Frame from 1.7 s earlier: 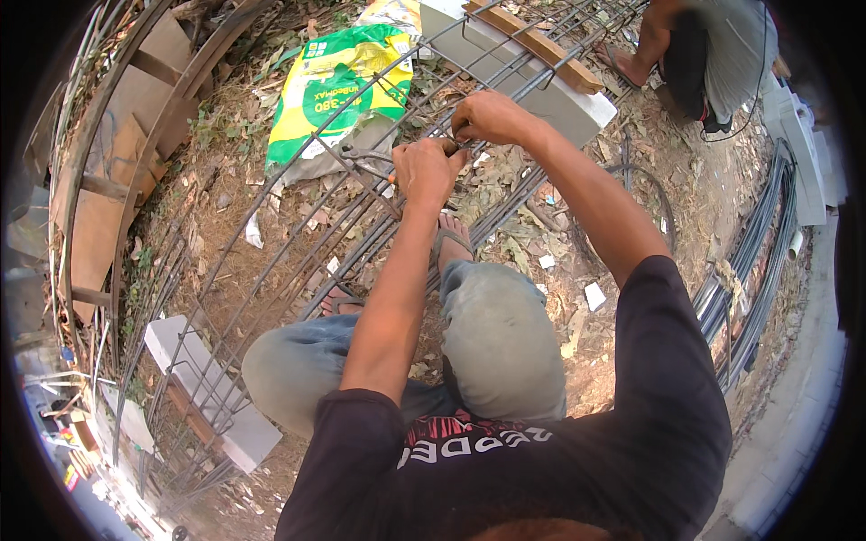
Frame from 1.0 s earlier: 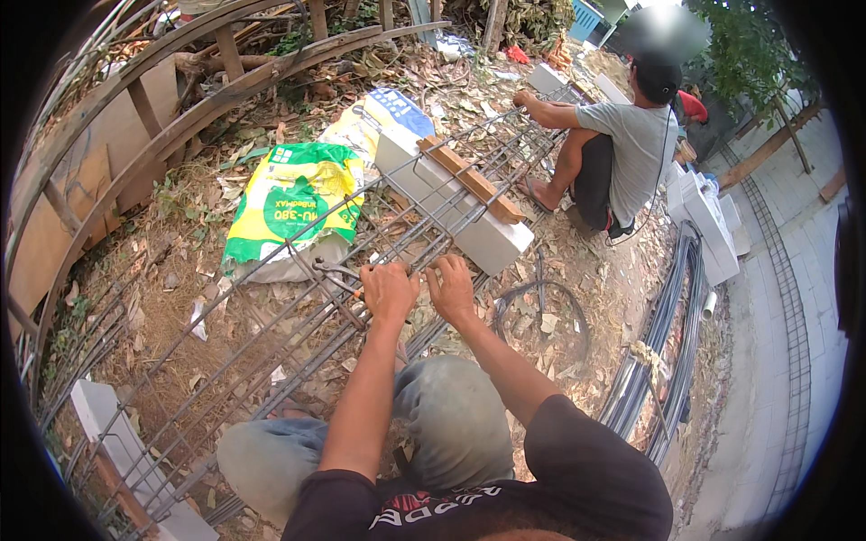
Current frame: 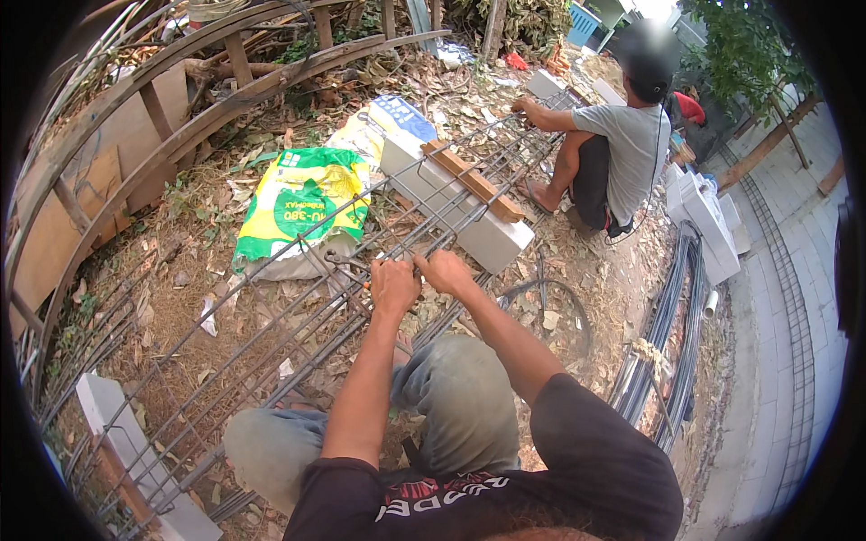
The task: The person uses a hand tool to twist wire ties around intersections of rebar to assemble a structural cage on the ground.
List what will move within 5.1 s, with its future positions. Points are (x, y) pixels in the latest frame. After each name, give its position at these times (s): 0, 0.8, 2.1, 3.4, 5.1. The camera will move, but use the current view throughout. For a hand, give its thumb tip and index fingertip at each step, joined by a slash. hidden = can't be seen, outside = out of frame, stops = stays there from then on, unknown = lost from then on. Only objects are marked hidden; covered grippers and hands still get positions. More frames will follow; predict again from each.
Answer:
metal tying pincers with orange-banded handles: (356, 272) (359, 274) (380, 267) (467, 268) (446, 291)
left hand: (418, 274)/(408, 275) (424, 268)/(409, 273) (325, 214)/(334, 218) (408, 244)/(413, 261) (420, 257)/(409, 262)
right hand: (418, 257)/(435, 272) (424, 288)/(432, 288) (409, 291)/(407, 272) (477, 292)/(476, 281) (463, 321)/(470, 296)

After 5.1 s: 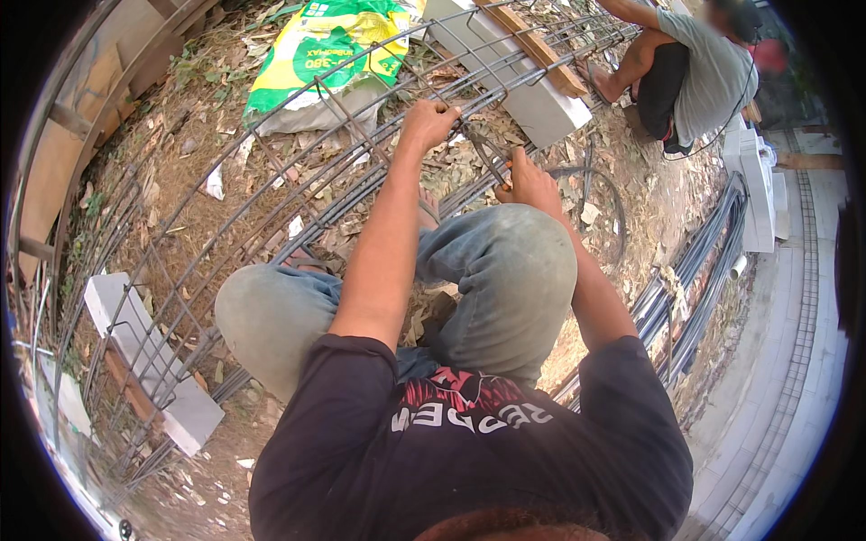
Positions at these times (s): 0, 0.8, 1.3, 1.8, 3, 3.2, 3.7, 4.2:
left hand: (461, 110)/(447, 115) (459, 110)/(443, 121) (450, 111)/(437, 123) (451, 111)/(434, 122) (445, 108)/(429, 122) (446, 107)/(431, 122) (439, 106)/(425, 120) (430, 104)/(420, 116)
right hand: (501, 190)/(513, 164) (496, 173)/(502, 183) (483, 174)/(491, 183) (479, 201)/(482, 190) (513, 163)/(519, 142) (508, 163)/(518, 152) (494, 169)/(510, 169) (496, 177)/(489, 178)

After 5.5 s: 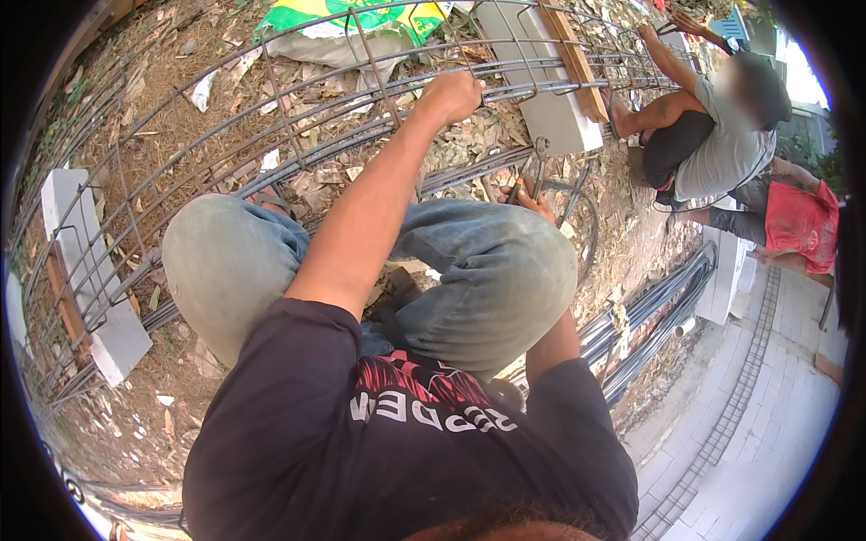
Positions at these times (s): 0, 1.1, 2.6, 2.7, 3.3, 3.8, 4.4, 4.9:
metal tying pincers with orange-banded handles: (532, 173) (507, 141) (522, 137) (529, 133) (517, 145) (513, 148) (463, 86) (387, 11)
left hand: (482, 83)/(463, 96) (484, 84)/(468, 97) (484, 89)/(470, 98) (487, 88)/(467, 98) (485, 87)/(467, 96) (483, 85)/(470, 96) (547, 84)/(520, 80) (299, 20)/(291, 15)
right hand: (518, 192)/(515, 177) (508, 167)/(520, 157) (531, 169)/(543, 155) (542, 158)/(557, 139) (518, 176)/(532, 177) (527, 156)/(519, 177) (527, 122)/(521, 134) (406, 52)/(393, 22)

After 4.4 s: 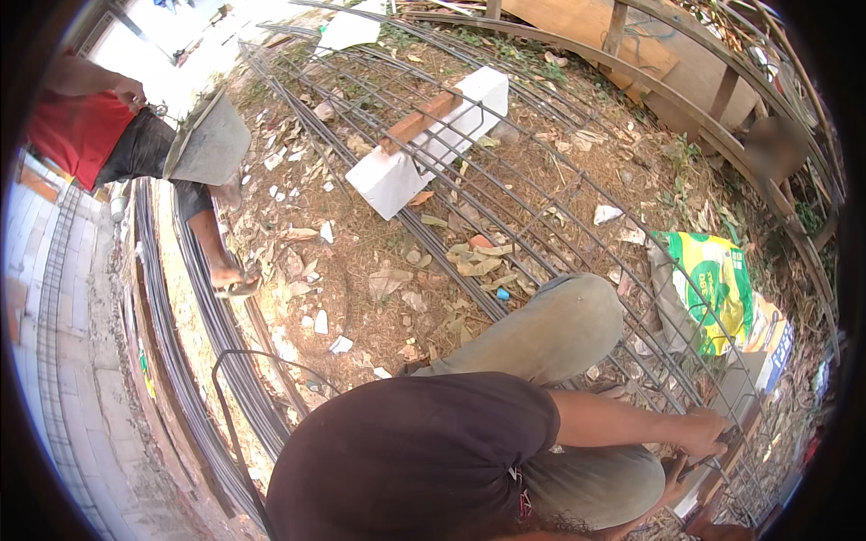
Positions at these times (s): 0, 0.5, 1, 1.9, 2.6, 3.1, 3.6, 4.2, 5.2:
metal tying pincers with orange-banded handles: (695, 402) (726, 329) hidden hidden hidden hidden hidden (703, 393) (703, 393)
thin tie wire: hidden hidden hidden hidden hidden hidden hidden (718, 290) (684, 269)
left hand: (720, 445)/(713, 431) (711, 297)/(711, 290) (742, 212)/(728, 235) (760, 261)/(741, 263) (703, 326)/(688, 332) (703, 303)/(693, 316) (710, 281)/(698, 310) (693, 222)/(679, 242) (646, 147)/(637, 153)
right hand: (684, 457)/(673, 460) (706, 362)/(716, 338) (727, 337)/(724, 328) (808, 229)/(792, 231) (732, 285)/(718, 297) (714, 278)/(714, 293) unknown

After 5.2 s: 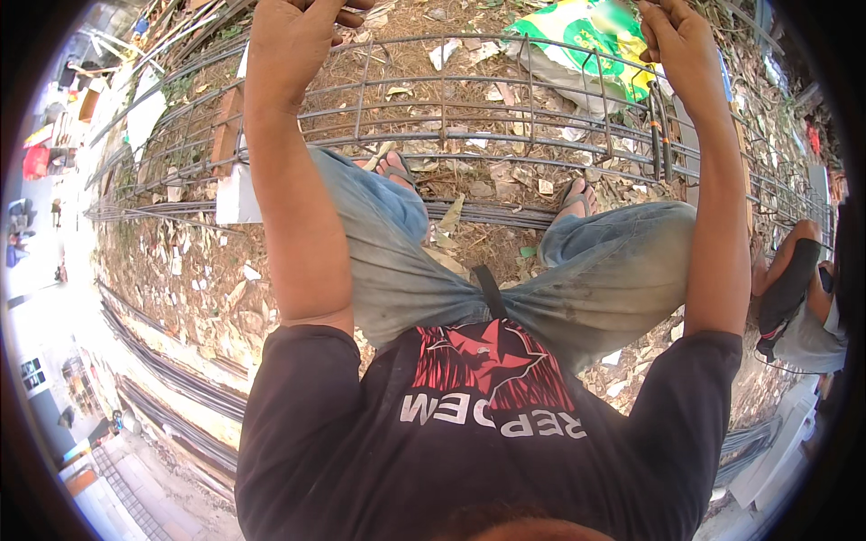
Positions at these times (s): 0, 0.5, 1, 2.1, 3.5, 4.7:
thin tie wire: (501, 24) (484, 21) (559, 20) (614, 65) (555, 87) (536, 75)
left hand: outside (332, 5)/(341, 16) (441, 28)/(434, 22) (511, 52)/(496, 49) (540, 82)/(524, 90) (537, 85)/(525, 82)
right hand: (652, 14)/(636, 0) (682, 27)/(663, 14) (690, 41)/(671, 18) (701, 42)/(689, 29) (587, 115)/(583, 111) (544, 79)/(549, 77)

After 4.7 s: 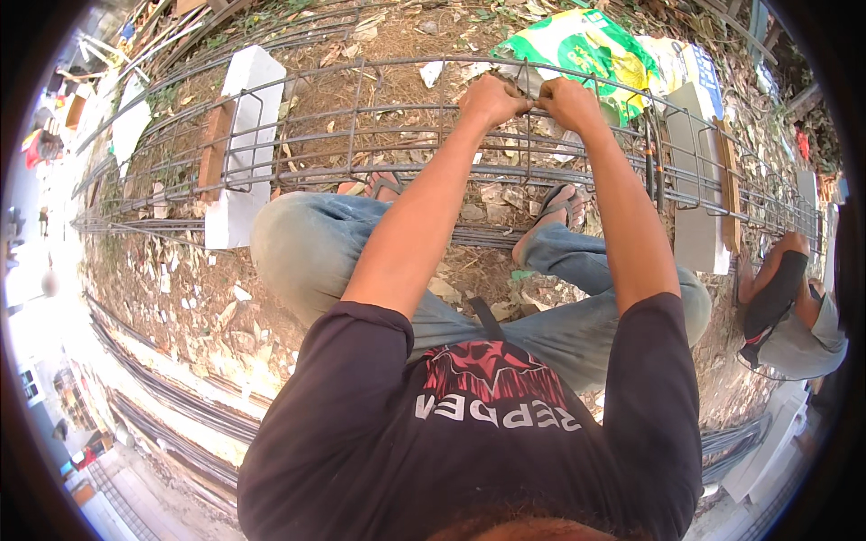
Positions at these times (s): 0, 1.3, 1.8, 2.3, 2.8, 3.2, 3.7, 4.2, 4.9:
metal tying pincers with orange-banded handles: (654, 160) (654, 160) (654, 160) (654, 153) (654, 148) (660, 158) (647, 114) (554, 81) (554, 80)
thin tie wire: (533, 103) (537, 120) (527, 96) (533, 107) (527, 112) stops
left hand: (532, 110)/(519, 106) (529, 110)/(521, 106) (534, 108)/(523, 106) (524, 121)/(522, 106) (507, 124)/(527, 57) (511, 114)/(527, 56) (519, 114)/(532, 58) stops
right hand: (539, 102)/(544, 100) (548, 132)/(551, 134) (537, 89)/(545, 85) (547, 85)/(552, 98) (643, 167)/(660, 143) (661, 169)/(667, 160) (662, 138)/(663, 128) (607, 94)/(598, 68) (612, 93)/(592, 59)

